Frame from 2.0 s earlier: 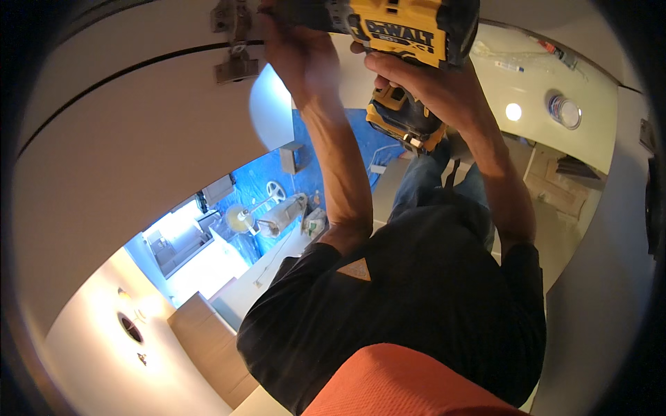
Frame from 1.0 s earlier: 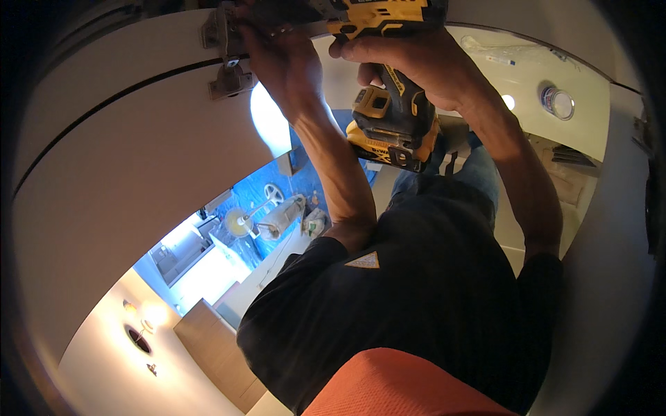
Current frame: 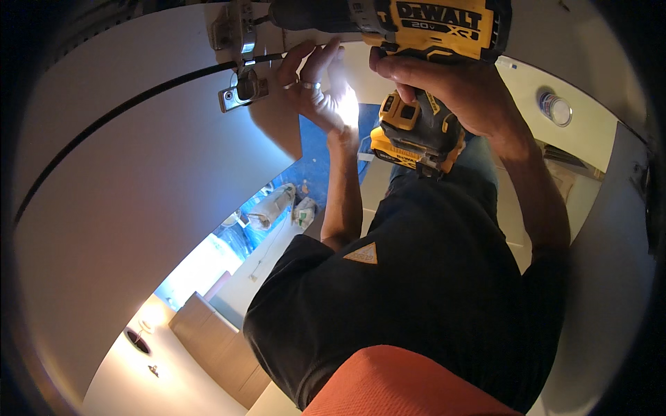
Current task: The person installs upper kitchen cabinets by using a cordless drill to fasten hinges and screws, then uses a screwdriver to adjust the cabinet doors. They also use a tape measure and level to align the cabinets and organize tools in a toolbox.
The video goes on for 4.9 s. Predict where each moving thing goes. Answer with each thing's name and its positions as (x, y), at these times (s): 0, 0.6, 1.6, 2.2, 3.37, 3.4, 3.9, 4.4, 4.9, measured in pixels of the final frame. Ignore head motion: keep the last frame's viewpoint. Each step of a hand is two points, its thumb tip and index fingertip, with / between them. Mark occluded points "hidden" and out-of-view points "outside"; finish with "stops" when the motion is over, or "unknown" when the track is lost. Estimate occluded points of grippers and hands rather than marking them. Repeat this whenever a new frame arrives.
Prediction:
yellow and black DeWalt cordless drill: (418, 68) (413, 73) (414, 63) (413, 61) (527, 112) (517, 118) (585, 181) (589, 223) (574, 262)
wood-grain cabinet door with white inside: (146, 187) (146, 187) (146, 187) (146, 187) (171, 151) (172, 150) (197, 119) outside outside
left hand: (336, 54)/(337, 46) (330, 54)/(325, 47) (346, 49)/(338, 40) (337, 93)/(333, 85) (278, 130)/(235, 129) (279, 129)/(237, 129) (370, 73)/(230, 125) outside/(244, 41) outside/(187, 6)
right hand: (388, 72)/(386, 74) (373, 87)/(373, 71) (378, 70)/(374, 57) (371, 68)/(365, 41) (527, 78)/(518, 12) (502, 94)/(494, 27) (582, 151)/(609, 93) unknown

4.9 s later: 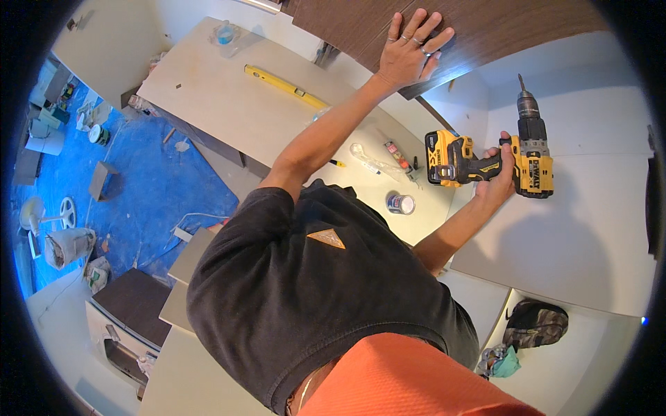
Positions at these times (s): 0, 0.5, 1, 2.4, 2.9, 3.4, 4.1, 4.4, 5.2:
yellow and black DeWalt cordless drill: (497, 164) (501, 178) (496, 186) (496, 133) (469, 116) (432, 105) (486, 113) (509, 104) (512, 86)
wood-grain cabinet door with white inside: (458, 31) outside (406, 22) (422, 11) outside outside outside outside outside
left hand: (433, 53)/(451, 33) (425, 35)/(421, 4) (424, 80)/(406, 37) (416, 90)/(401, 28) (359, 88)/(356, 70) (332, 89)/(331, 84) (318, 90)/(320, 64) (325, 83)/(323, 61) (314, 90)/(307, 60)
right hand: (505, 147)/(518, 139) (503, 161)/(513, 155) (505, 167)/(516, 159) (499, 117)/(496, 105) (471, 101)/(465, 92) (433, 92)/(425, 85) (484, 101)/(477, 94) (523, 87)/(524, 87) (518, 102)/(525, 107)

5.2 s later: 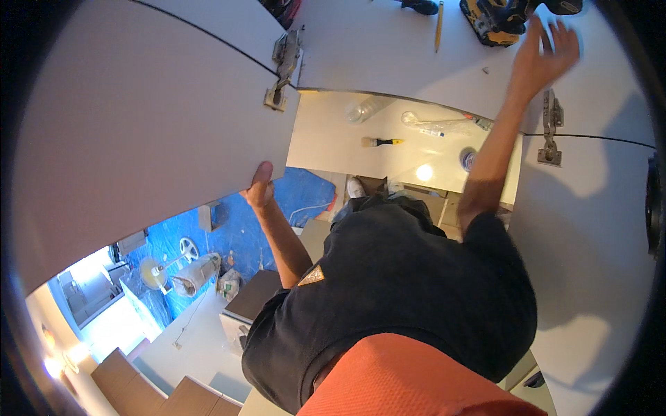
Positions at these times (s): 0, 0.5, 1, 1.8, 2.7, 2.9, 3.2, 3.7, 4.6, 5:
wood-grain cabinet door with white inside: (151, 120) (146, 130) (147, 129) (144, 131) (274, 65) (270, 65) (270, 66) (271, 42) hidden hidden
stubby blue and black screwdriver: (418, 6) (383, 23) (340, 48) (336, 35) (445, 66) (445, 69) (468, 108) (449, 116) (473, 146) (455, 127)
left hand: (267, 167)/(243, 146) (264, 165)/(244, 144) (260, 166)/(243, 144) (260, 166)/(241, 146) (404, 74)/(323, 58) (409, 63)/(332, 46) (332, 64)/(290, 48) (325, 63)/(287, 47) unknown
right hand: (543, 21)/(559, 24) (390, 18)/outside (341, 53)/(336, 30) (317, 41)/(319, 45) (448, 38)/(452, 23) (445, 44)/(452, 26) (471, 88)/(482, 72) (457, 100)/(462, 83) (463, 135)/(464, 119) (438, 115)/(443, 99)

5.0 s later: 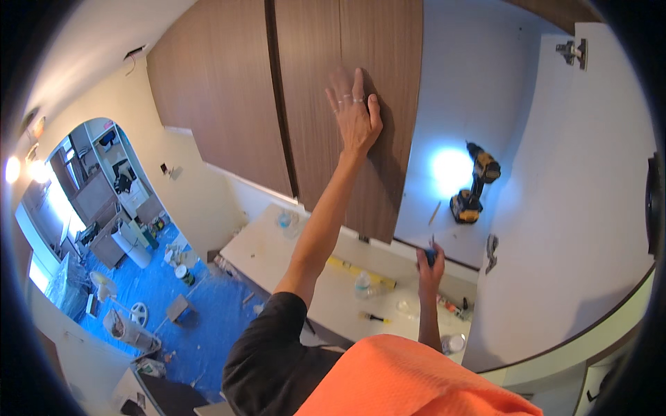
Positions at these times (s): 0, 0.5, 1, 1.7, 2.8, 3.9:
wood-grain cabinet door with white inside: (349, 109) (352, 190) (343, 197) (344, 216) stops
wood-grain cabinet door with white inside: (567, 203) (567, 203) (567, 203) (567, 203) (567, 203) (505, 231)
stubby blue and black screwdriver: (431, 256) (412, 214) (423, 233) (407, 286) (388, 282) (331, 268)
yellow pencil: (434, 213) (434, 213) (434, 213) (434, 213) (399, 312) (349, 294)
left hand: (374, 96)/(357, 71) (374, 210)/(357, 191) (381, 215)/(365, 191) (401, 289)/(411, 281) (401, 287)/(404, 291) (343, 270)/(345, 273)
right hand: (423, 251)/(427, 245) (402, 213)/(405, 207) (414, 228)/(418, 223) (414, 283)/(427, 269) (397, 318)/(409, 310) (416, 211)/(414, 203)

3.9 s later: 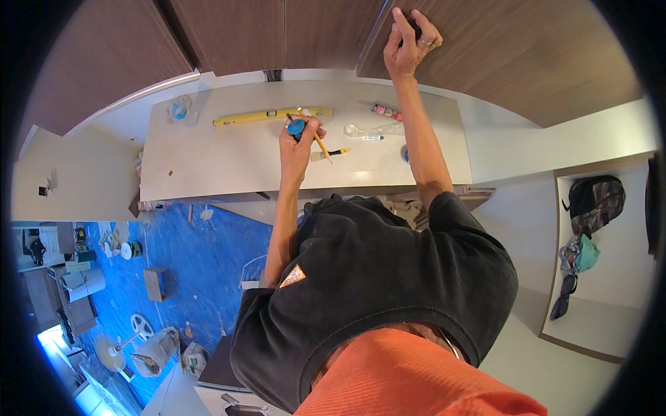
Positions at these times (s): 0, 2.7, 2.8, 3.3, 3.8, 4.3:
wood-grain cabinet door with white inside: (499, 52) hidden (490, 47) (465, 76) (474, 61) (515, 16)
stubby blue and black screwdriver: (296, 128) (308, 159) (308, 160) (319, 161) (316, 163) (312, 146)
yellow pencil: (322, 147) (323, 179) (322, 182) (325, 183) (324, 184) (321, 164)
left hand: (314, 123)/(315, 125) (322, 157)/(321, 159) (321, 159)/(321, 161) (331, 164)/(329, 166) (329, 164)/(326, 166) (327, 148)/(324, 147)

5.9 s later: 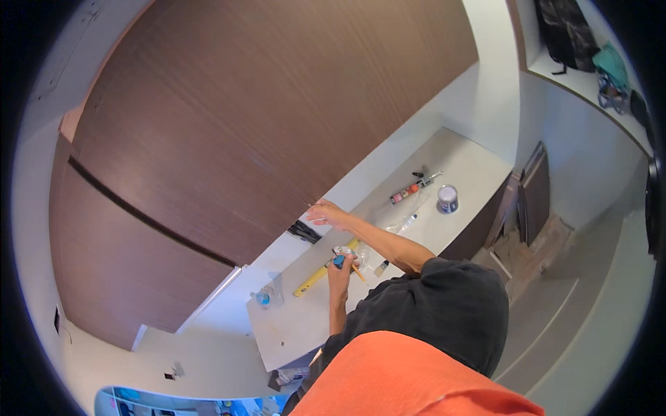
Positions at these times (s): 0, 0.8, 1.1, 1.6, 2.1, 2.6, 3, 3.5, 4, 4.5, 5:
wood-grain cabinet door with white inside: (317, 78) (359, 107) (360, 117) (365, 123) (360, 119) (323, 56) (319, 49) (314, 46) (379, 78) (399, 98) (399, 98)
stubby blue and black screwdriver: (339, 261) (342, 263) (342, 264) (343, 263) (347, 266) (342, 262) (345, 258) (342, 256) (341, 251) (348, 233) (336, 278)
yellow pencil: (358, 272) (360, 272) (360, 272) (361, 272) (366, 275) (361, 270) (362, 266) (360, 265) (359, 260) (362, 245) (352, 281)
left hand: (350, 254)/(350, 255) (352, 256)/(353, 259) (351, 257)/(352, 259) (351, 256)/(353, 259) (355, 259)/(359, 262) (351, 255)/(353, 256) (353, 252)/(355, 252) (350, 250)/(352, 251) (349, 247)/(351, 246) (357, 228)/(358, 226) (344, 270)/(343, 268)
right hand: (309, 208)/(311, 208) (319, 197)/(321, 195) (320, 195)/(321, 195) (320, 197)/(322, 197) (321, 197)/(321, 197) (323, 198)/(324, 196) (323, 196)/(324, 196) (334, 199)/(333, 202) (424, 194)/(415, 207) (402, 209)/(399, 215) (336, 149)/(333, 147)

